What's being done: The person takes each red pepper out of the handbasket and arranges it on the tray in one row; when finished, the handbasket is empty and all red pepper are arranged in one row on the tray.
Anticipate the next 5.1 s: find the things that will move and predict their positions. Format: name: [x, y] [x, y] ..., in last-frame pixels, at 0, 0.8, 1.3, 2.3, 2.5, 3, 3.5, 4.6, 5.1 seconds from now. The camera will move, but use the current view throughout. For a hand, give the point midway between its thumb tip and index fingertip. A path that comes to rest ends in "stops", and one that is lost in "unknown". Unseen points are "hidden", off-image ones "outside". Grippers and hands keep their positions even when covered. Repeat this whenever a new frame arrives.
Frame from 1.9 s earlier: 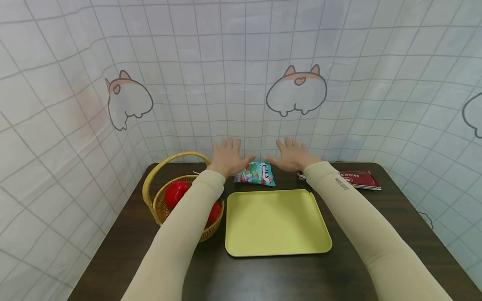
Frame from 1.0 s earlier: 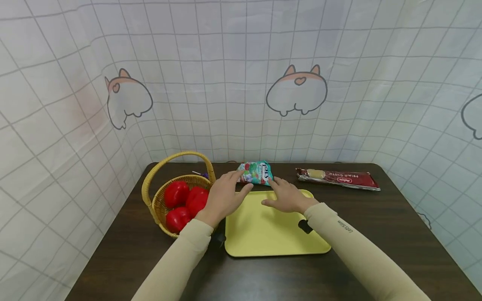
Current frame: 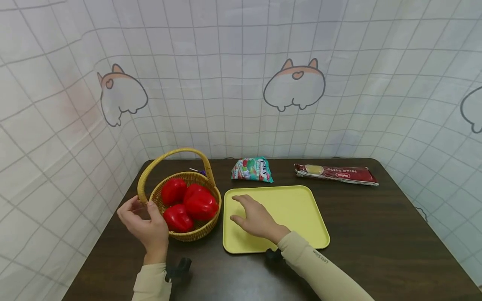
red bell pepper: [203, 207] [198, 202] [196, 202] [236, 205] [241, 204] [238, 203] [236, 203] stops
right hand: [231, 204] [199, 197] [197, 199] [238, 198] [244, 197] [241, 200] [239, 200] [239, 201] [243, 196]

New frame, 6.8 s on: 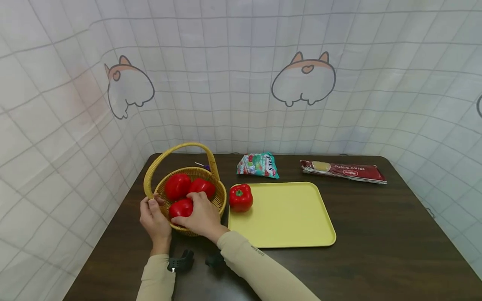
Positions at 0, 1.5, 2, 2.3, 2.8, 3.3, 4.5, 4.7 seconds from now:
red bell pepper: [182, 211] [183, 208] [186, 203] [192, 202] [214, 201] [243, 197] [273, 195] [271, 195]
right hand: [183, 205] [188, 197] [191, 195] [197, 198] [220, 198] [246, 195] [269, 190] [268, 191]

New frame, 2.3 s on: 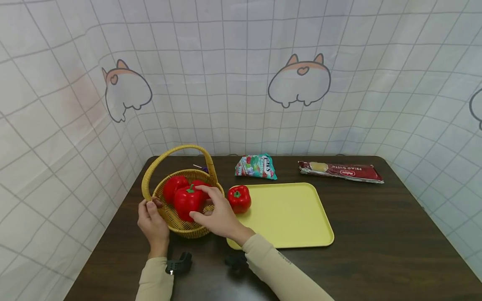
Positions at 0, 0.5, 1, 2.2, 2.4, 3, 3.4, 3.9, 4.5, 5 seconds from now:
red bell pepper: [190, 203] [212, 202] [240, 198] [270, 195] [269, 196] [265, 198] stops
right hand: [195, 199] [217, 199] [243, 195] [267, 191] [266, 192] [261, 193] [262, 194] [265, 190] [216, 197] [193, 200]

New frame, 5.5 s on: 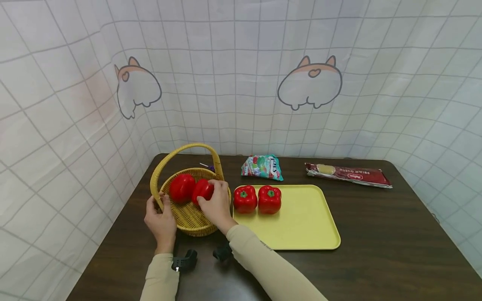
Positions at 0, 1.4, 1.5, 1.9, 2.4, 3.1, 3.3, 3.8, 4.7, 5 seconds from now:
red bell pepper: [203, 192] [198, 199] [199, 199] [200, 199] [200, 198] [213, 193] [225, 192] [258, 183] [302, 186] [304, 191]
right hand: [205, 187] [201, 193] [201, 194] [202, 191] [203, 192] [214, 189] [225, 187] [257, 181] [301, 184] [303, 189]

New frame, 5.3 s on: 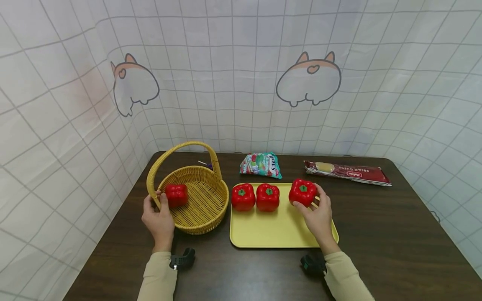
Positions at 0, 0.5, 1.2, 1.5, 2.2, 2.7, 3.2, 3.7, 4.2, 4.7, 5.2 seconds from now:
red bell pepper: [303, 193] [299, 198] [295, 197] stops
right hand: [301, 191] [298, 195] [295, 195] [294, 195] [301, 185] [241, 193] [200, 193] [190, 191] [186, 191] [183, 194] [183, 196]

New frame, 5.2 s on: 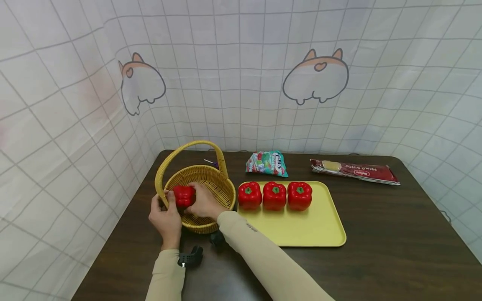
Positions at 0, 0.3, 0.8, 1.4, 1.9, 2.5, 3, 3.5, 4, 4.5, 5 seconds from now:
red bell pepper: [185, 196] [186, 194] [192, 190] [206, 195] [233, 190] [277, 183] [312, 181] [334, 183] [339, 190] [337, 195] [331, 197]
right hand: [189, 195] [190, 191] [196, 186] [210, 191] [236, 184] [282, 179] [315, 177] [338, 180] [343, 184] [335, 188] [330, 190]

